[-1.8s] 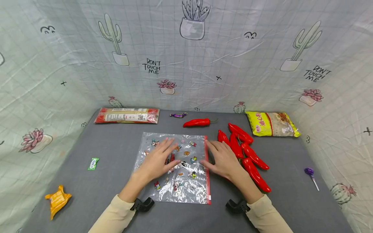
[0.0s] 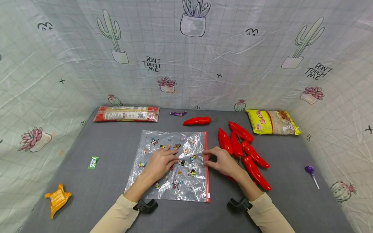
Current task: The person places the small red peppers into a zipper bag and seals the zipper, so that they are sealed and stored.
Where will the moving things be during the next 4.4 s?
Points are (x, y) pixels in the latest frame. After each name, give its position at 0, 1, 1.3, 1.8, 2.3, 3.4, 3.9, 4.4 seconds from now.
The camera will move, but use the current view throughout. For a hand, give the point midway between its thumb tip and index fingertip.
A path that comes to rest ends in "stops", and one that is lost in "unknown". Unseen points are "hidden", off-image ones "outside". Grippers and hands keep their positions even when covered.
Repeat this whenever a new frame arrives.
clear zipper bag with cartoon prints: (171, 165) (171, 162) (170, 161) (170, 160) (169, 159) (166, 159) stops
left hand: (177, 161) (174, 156) (172, 153) (168, 149) stops
right hand: (202, 159) (206, 154) (203, 159) (203, 161) (203, 161) (207, 122) (205, 119) (206, 119)

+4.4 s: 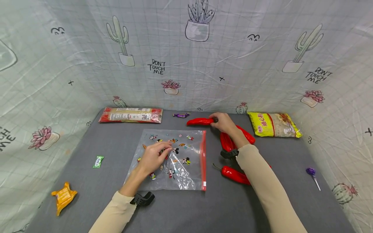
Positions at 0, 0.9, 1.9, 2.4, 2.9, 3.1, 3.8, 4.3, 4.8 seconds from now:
red chili pepper: (200, 122) (220, 131) (201, 149) (188, 144) stops
right hand: (209, 121) (231, 134) (209, 150) (198, 147) (202, 148) (209, 147) (227, 149) stops

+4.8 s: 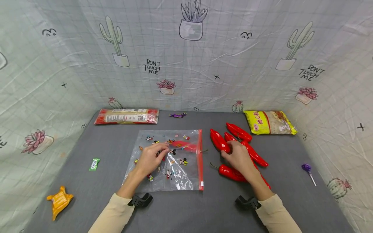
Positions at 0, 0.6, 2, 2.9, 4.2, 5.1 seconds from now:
red chili pepper: (220, 142) (220, 145) (194, 147) (185, 148) stops
right hand: (223, 147) (229, 147) (199, 146) (201, 148) (236, 150) (233, 151)

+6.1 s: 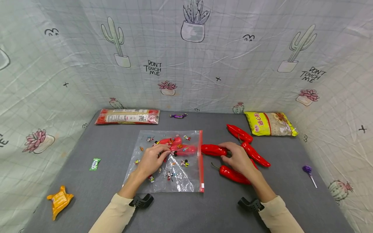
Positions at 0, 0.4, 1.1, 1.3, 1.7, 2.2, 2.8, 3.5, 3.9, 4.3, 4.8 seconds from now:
red chili pepper: (212, 150) (199, 151) (183, 154) (181, 154) (176, 159) stops
red chili pepper: (240, 133) (240, 133) (240, 133) (240, 133) (240, 133) (240, 133) (238, 132) (239, 133) (241, 128) (232, 135) (218, 146)
right hand: (219, 152) (206, 152) (194, 152) (195, 151) (202, 148) (221, 138) (244, 132) (247, 136) (248, 131) (240, 138) (226, 147)

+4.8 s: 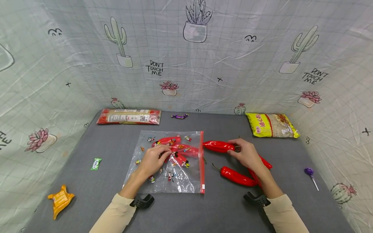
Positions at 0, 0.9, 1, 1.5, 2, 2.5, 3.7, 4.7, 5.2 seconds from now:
red chili pepper: (219, 147) (195, 151) (194, 151) (190, 154) (189, 155) stops
red chili pepper: (265, 162) (265, 162) (265, 162) (265, 162) (265, 162) (265, 162) (247, 145) (240, 136) (244, 139)
right hand: (227, 148) (204, 148) (203, 148) (201, 147) (204, 146) (219, 144) (242, 143) (243, 128) (249, 132)

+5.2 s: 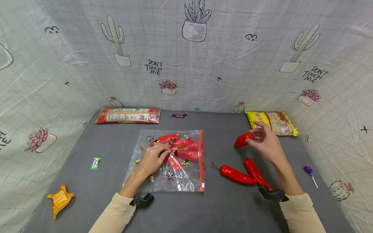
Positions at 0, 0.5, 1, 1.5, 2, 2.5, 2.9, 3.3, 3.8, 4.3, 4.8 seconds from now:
red chili pepper: (244, 140) (247, 146) (228, 150) (211, 155) (192, 160) (184, 165) stops
red chili pepper: (237, 175) (237, 175) (237, 175) (237, 175) (237, 175) (237, 175) (237, 175) (237, 175) (233, 177) (230, 173) (226, 159)
right hand: (249, 132) (254, 148) (237, 151) (221, 156) (204, 158) (195, 158) (197, 155) (208, 154) (219, 165) (220, 166) (225, 152)

